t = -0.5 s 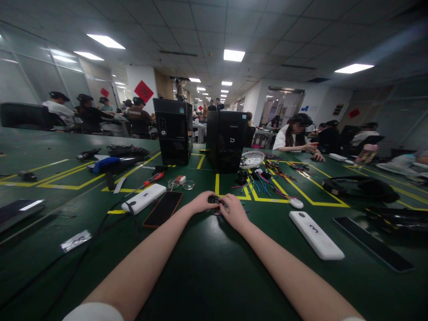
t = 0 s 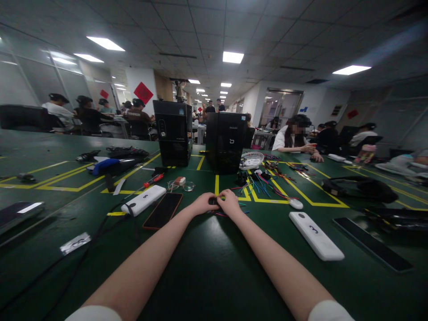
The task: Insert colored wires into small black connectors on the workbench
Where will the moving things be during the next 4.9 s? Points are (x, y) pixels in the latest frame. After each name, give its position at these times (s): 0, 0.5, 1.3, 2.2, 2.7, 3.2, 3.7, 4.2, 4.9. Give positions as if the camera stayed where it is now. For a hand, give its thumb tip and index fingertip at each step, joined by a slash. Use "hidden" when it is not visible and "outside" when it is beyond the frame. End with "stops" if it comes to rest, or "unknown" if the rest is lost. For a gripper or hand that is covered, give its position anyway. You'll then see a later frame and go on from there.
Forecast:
black connector socket with colored wires: (220, 202) (223, 205) (221, 203) (230, 203) (274, 202) (280, 204) stops
right hand: (220, 197)/(219, 198) (226, 189)/(224, 190) (225, 219)/(225, 216) (233, 205)/(235, 200) (274, 202)/(281, 203) (285, 196)/(289, 200) (284, 198)/(284, 198) (283, 201)/(280, 197) (288, 201)/(284, 198)

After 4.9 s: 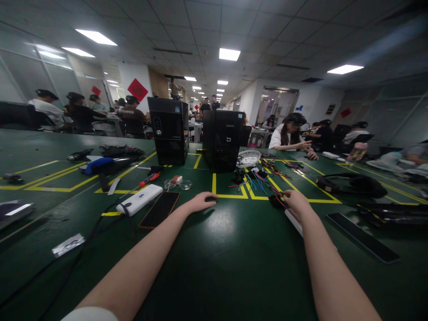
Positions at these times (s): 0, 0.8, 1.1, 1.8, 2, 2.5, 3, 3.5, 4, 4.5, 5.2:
black connector socket with colored wires: (276, 202) (275, 201) (275, 200) (275, 201) (275, 201) (275, 201) (275, 201) (275, 201) (236, 204) hidden hidden
right hand: (284, 198)/(280, 195) (282, 201)/(278, 199) (281, 201)/(278, 202) (281, 199)/(279, 202) (286, 192)/(283, 194) (283, 195)/(280, 192) (281, 196)/(278, 195) (279, 196)/(277, 196) (241, 201)/(237, 199) (216, 207)/(213, 199) (214, 207)/(216, 193)

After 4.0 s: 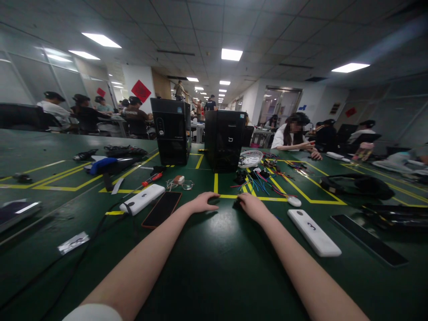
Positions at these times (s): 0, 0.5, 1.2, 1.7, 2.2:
black connector socket with colored wires: (237, 204) hidden hidden (220, 200) (219, 200)
right hand: (242, 202)/(238, 200) (217, 207)/(214, 199) (215, 208)/(217, 194) (220, 206)/(218, 196) (220, 204)/(216, 198)

